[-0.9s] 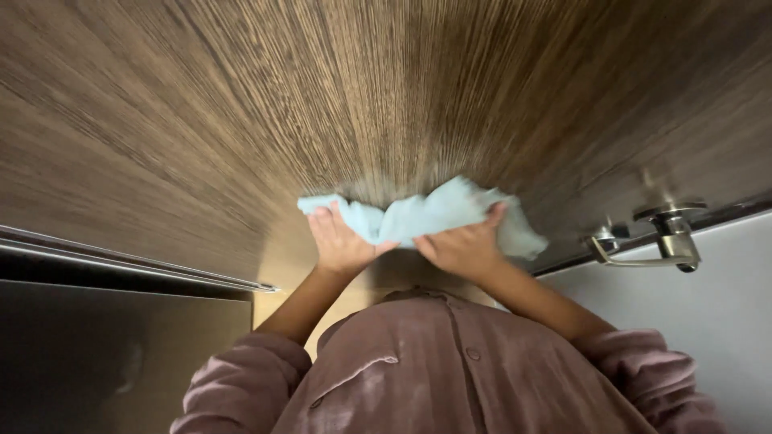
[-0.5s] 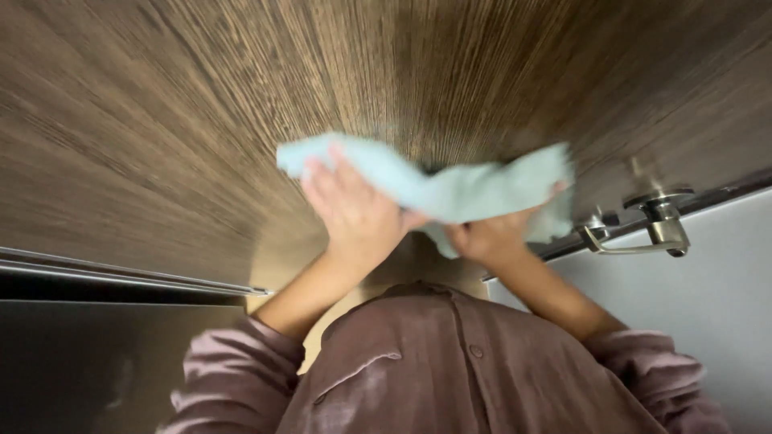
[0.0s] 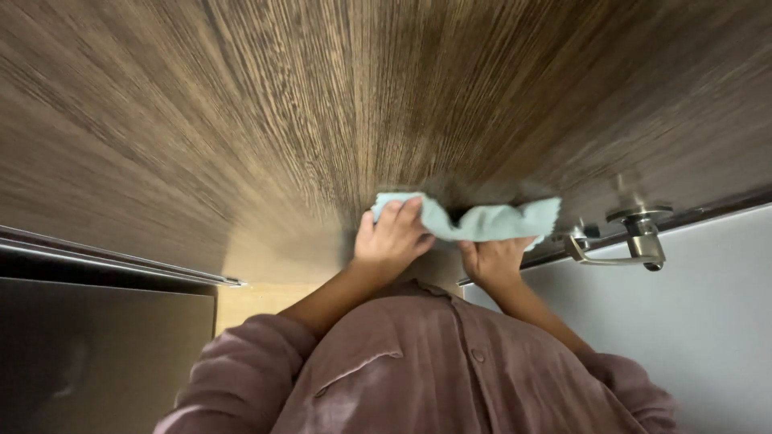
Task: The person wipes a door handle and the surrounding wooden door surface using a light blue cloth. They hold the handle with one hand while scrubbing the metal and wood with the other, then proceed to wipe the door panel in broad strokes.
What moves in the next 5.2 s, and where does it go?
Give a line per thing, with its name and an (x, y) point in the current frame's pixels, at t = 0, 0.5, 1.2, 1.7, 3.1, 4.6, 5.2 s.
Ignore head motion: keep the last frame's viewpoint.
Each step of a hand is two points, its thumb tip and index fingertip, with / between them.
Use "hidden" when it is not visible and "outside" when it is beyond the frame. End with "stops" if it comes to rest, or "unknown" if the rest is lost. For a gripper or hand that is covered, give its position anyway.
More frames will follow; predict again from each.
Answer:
light blue cloth: (466, 224) (507, 175) (488, 203) (483, 217) (479, 226) (507, 225) (500, 214)
left hand: (440, 231)/(426, 205) (465, 196)/(444, 138) (446, 216)/(434, 173) (437, 228)/(428, 196) (437, 227)/(430, 200) (476, 224)/(487, 195) (475, 219)/(462, 174)
right hand: (464, 238)/(480, 209) (500, 220)/(542, 161) (487, 225)/(531, 178) (482, 224)/(511, 186) (481, 231)/(492, 219) (467, 237)/(488, 219) (473, 216)/(509, 187)

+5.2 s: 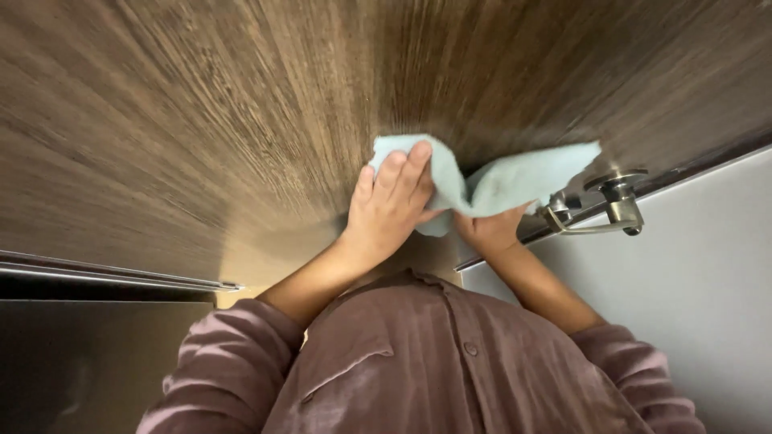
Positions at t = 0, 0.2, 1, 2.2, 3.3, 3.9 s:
light blue cloth: (478, 193) (452, 206) (388, 167) (376, 175) (513, 146) (613, 93)
left hand: (452, 200)/(432, 154) (412, 214)/(404, 177) (376, 194)/(293, 143) (369, 193)/(283, 149) (476, 173)/(448, 125) (556, 115)/(586, 57)
right hand: (454, 198)/(486, 165) (445, 210)/(457, 194) (396, 182)/(413, 155) (396, 191)/(415, 177) (493, 177)/(526, 140) (567, 142)/(643, 113)

